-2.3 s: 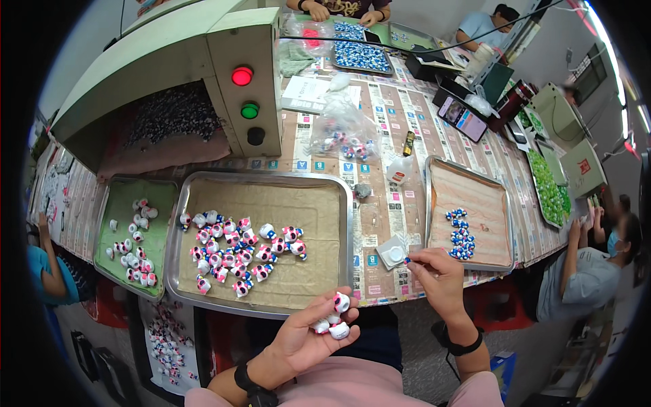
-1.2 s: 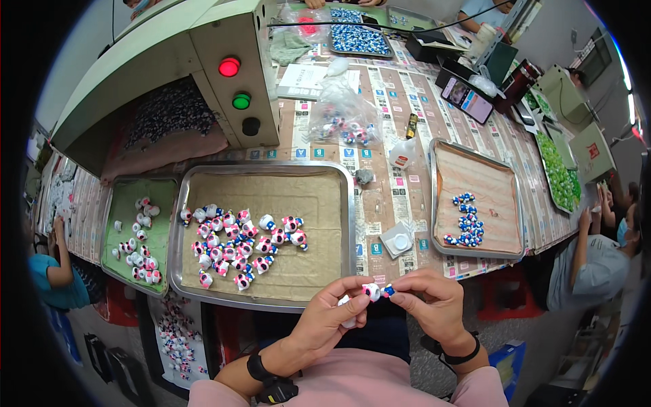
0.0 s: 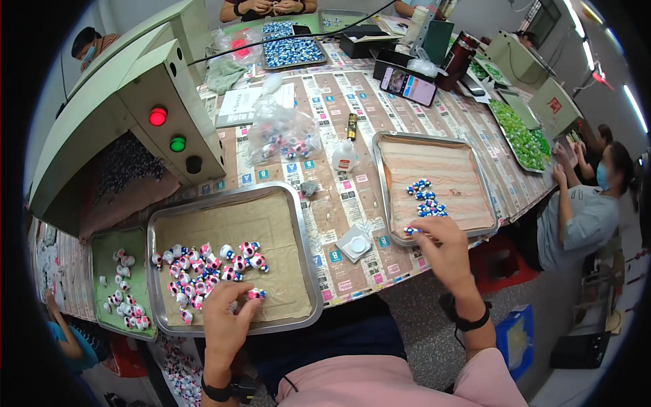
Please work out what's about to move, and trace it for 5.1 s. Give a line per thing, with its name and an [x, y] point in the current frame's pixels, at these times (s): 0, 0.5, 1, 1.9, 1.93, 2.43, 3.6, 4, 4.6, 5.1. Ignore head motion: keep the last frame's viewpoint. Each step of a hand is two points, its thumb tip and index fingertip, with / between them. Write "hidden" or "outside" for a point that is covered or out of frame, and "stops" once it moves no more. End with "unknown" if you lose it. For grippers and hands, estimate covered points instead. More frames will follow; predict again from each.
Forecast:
white and pink toy head: hidden [288, 299] [328, 303] [283, 316] [271, 313] [95, 237] hidden hidden hidden hidden
white and pink toy head: hidden [297, 321] [329, 327] [274, 326] [261, 324] hidden [338, 305] [331, 310] [336, 304] [344, 302]
small blue toy body: [410, 230] [413, 227] [401, 244] [325, 316] [322, 316] [342, 330] [385, 266] [363, 244] [364, 258] [353, 301]
left hand: [256, 301]/[251, 288] [284, 305]/[288, 283] [328, 311]/[341, 288] [298, 314]/[295, 305] [286, 311]/[284, 304] [88, 223]/[91, 213] [326, 305]/[345, 292] [316, 306]/[339, 294] [327, 306]/[340, 288] [336, 306]/[346, 289]
right hand: [415, 240]/[414, 229] [417, 223]/[412, 219] [412, 240]/[402, 233] [334, 306]/[326, 300] [333, 308]/[324, 302] [348, 319]/[341, 315] [388, 272]/[386, 257] [372, 247]/[368, 239] [373, 262]/[369, 253] [362, 305]/[355, 293]

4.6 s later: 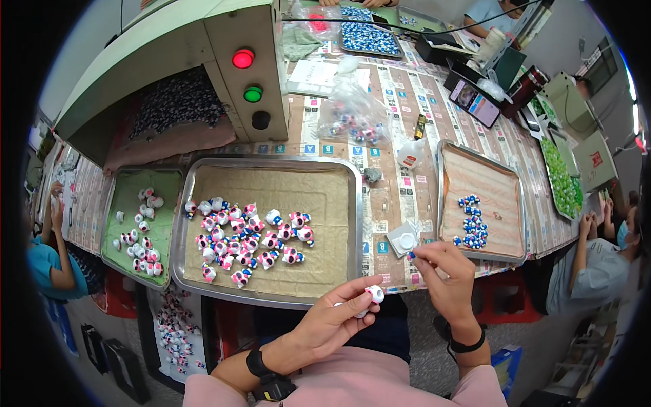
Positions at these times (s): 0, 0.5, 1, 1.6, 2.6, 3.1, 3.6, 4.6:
white and pink toy head: [374, 294] [381, 294] [380, 303] [379, 305] [308, 266] stops
small blue toy body: [412, 255] [393, 294] [389, 305] [387, 309] [339, 284] [318, 272] stops
white and pink toy head: hidden hidden hidden hidden [328, 288] [370, 285] [367, 291] [376, 292]
small blue toy body: hidden hidden hidden [464, 241] [450, 247] [427, 268] [424, 251] [397, 288]
white and pink toy head: hidden [348, 304] [347, 305] [335, 316] [303, 298] [319, 299] [333, 300] [346, 301]
left hand: [365, 294]/[380, 280] [374, 296]/[384, 282] [377, 306]/[381, 291] [374, 319]/[379, 297] [335, 295]/[338, 282] [356, 273]/[378, 269] [360, 289]/[374, 275] [373, 298]/[380, 280]
right hand: [418, 261]/[417, 251] [400, 300]/[399, 287] [394, 312]/[395, 302] [390, 319]/[395, 309] [452, 250]/[450, 240] [431, 274]/[423, 259] [426, 257]/[424, 243] [405, 291]/[403, 279]

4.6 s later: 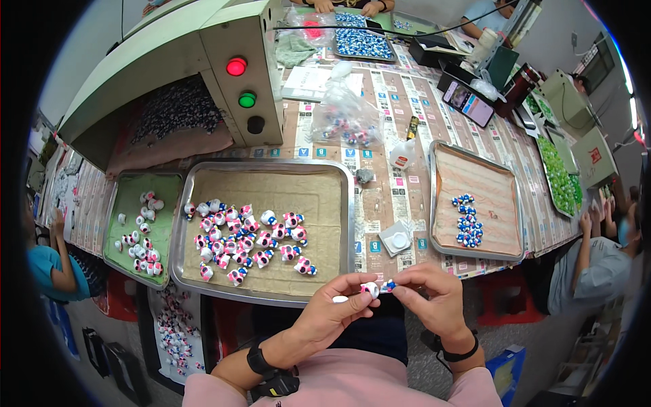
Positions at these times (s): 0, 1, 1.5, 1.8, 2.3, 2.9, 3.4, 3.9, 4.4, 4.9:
white and pink toy head: [369, 290] [335, 300] [278, 268] stops
small blue toy body: [389, 286] [345, 303] [286, 274] stops
white and pink toy head: [340, 299] [302, 304] [252, 283] [316, 300] [355, 296] [359, 291] [357, 295] [364, 291] [370, 299] [307, 293]
small blue toy body: hidden hidden [462, 238] [457, 228] [442, 248] [419, 257] [403, 239] [385, 286] [379, 300] [318, 290]
left hand: [366, 296]/[374, 279] [334, 302]/[342, 288] [275, 274]/[277, 269] [313, 291]/[323, 285] [343, 288]/[360, 286] [356, 296]/[364, 278] [353, 297]/[364, 280] [361, 296]/[369, 279] [368, 305]/[374, 288] [314, 302]/[311, 285]
right hand: [397, 288]/[396, 277] [370, 317]/[367, 302] [467, 246]/[469, 239] [458, 233]/[459, 226] [447, 253]/[442, 243] [421, 262]/[418, 250] [409, 244]/[408, 237] [393, 290]/[393, 277] [384, 306]/[383, 293] [385, 320]/[388, 296]

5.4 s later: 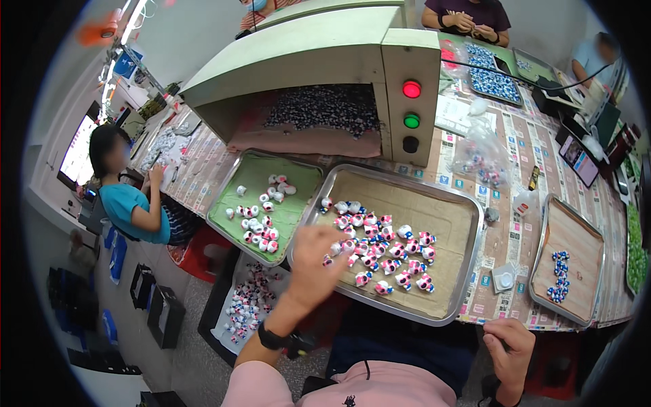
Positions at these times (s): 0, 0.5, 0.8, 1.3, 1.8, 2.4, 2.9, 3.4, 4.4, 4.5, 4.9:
white and pink toy head: hidden hidden hidden hidden hidden [425, 275] [452, 294] [452, 315] [471, 320] [470, 322] [467, 328]
small blue toy body: hidden hidden hidden hidden hidden [520, 303] [515, 302] [507, 281] [481, 322] [480, 324] [475, 331]
white and pink toy head: hidden hidden hidden hidden hidden [421, 293] [446, 305] [449, 310] [454, 321] [454, 322] [448, 324]
white and pink toy head: hidden hidden hidden hidden hidden [408, 304] [434, 315] [436, 318] [442, 324] stops
white and pink toy head: hidden hidden hidden hidden hidden [395, 312] [420, 326] [418, 337] [434, 344] [433, 345] hidden
left hand: [344, 254]/[343, 237] [284, 200]/[272, 169] [292, 196]/[288, 181] [277, 191]/[276, 183] [240, 173]/[255, 173] [418, 277]/[440, 261] [446, 287]/[464, 285] [445, 308]/[455, 303] [466, 324]/[475, 312] [465, 325]/[474, 313] [466, 332]/[472, 320]
right hand: [484, 337]/[487, 327] [483, 339]/[486, 331] [478, 341]/[482, 332] [532, 314]/[533, 307] [546, 285]/[546, 278] [522, 307]/[521, 295] [515, 309]/[517, 296] [509, 287]/[511, 280] [483, 328]/[488, 316] [482, 330]/[486, 319] [477, 337]/[482, 327]

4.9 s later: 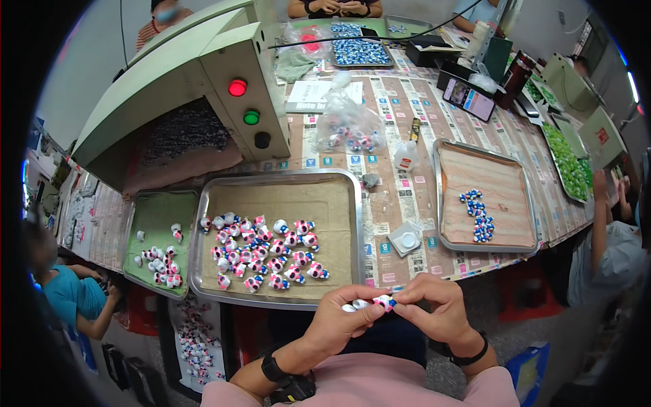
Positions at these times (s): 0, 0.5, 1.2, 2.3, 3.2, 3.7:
white and pink toy head: [382, 302] [309, 294] [304, 290] stops
small blue toy body: [392, 303] [318, 294] [313, 290] stops
white and pink toy head: [360, 304] [354, 313] [344, 326] [371, 286] [366, 292] [373, 295]
small blue toy body: hidden hidden [476, 236] [435, 249] [423, 245] [413, 241]
white and pink toy head: hidden hidden [323, 353] [342, 321] [339, 327] [345, 331]
left hand: [381, 307]/[386, 293] [314, 301]/[313, 285] [346, 327]/[356, 323] [360, 286]/[375, 276] [352, 287]/[375, 282] [360, 293]/[381, 284]
right hand: [396, 309]/[397, 298] [407, 304]/[403, 293] [481, 238]/[482, 232] [439, 253]/[438, 241] [425, 251]/[425, 240] [419, 244]/[417, 236]

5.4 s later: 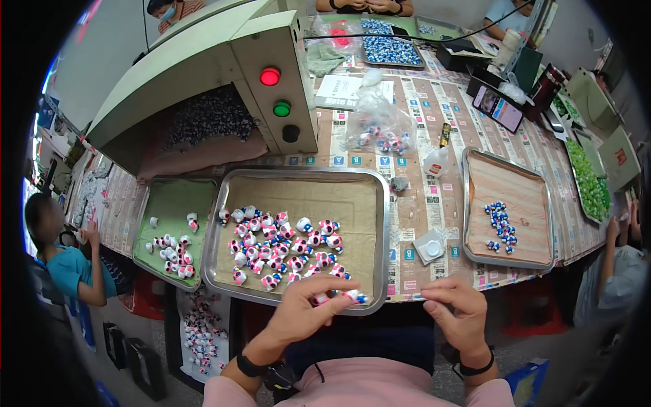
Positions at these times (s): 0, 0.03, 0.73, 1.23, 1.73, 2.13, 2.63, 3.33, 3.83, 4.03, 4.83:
white and pink toy head: [320, 298] [316, 300] [352, 300] [379, 299] [378, 291] [378, 297] [383, 296] [398, 296] [395, 312] [350, 293] hidden
small blue toy body: hidden hidden [492, 243] [486, 241] [444, 267] [442, 249] [435, 247] [410, 295] [405, 313] [359, 292] hidden
white and pink toy head: hidden hidden hidden [353, 332] [354, 326] [350, 328] [357, 329] [369, 330] [369, 319] [369, 315] [368, 295]
left hand: [350, 302]/[356, 285] [347, 303]/[354, 286] [313, 281]/[318, 269] [380, 305]/[394, 291] [376, 295]/[388, 277] [373, 298]/[385, 285] [378, 297]/[390, 282] [393, 301]/[400, 284] [389, 314]/[397, 297] [352, 301]/[357, 286] [361, 292]/[373, 278]
right hand: [422, 306]/[425, 294] [423, 305]/[425, 294] [487, 258]/[488, 249] [480, 248]/[484, 239] [442, 274]/[442, 261] [444, 255]/[443, 242] [440, 253]/[439, 245] [413, 302]/[412, 287] [409, 319]/[406, 304] [423, 304]/[424, 285] [488, 248]/[489, 239]

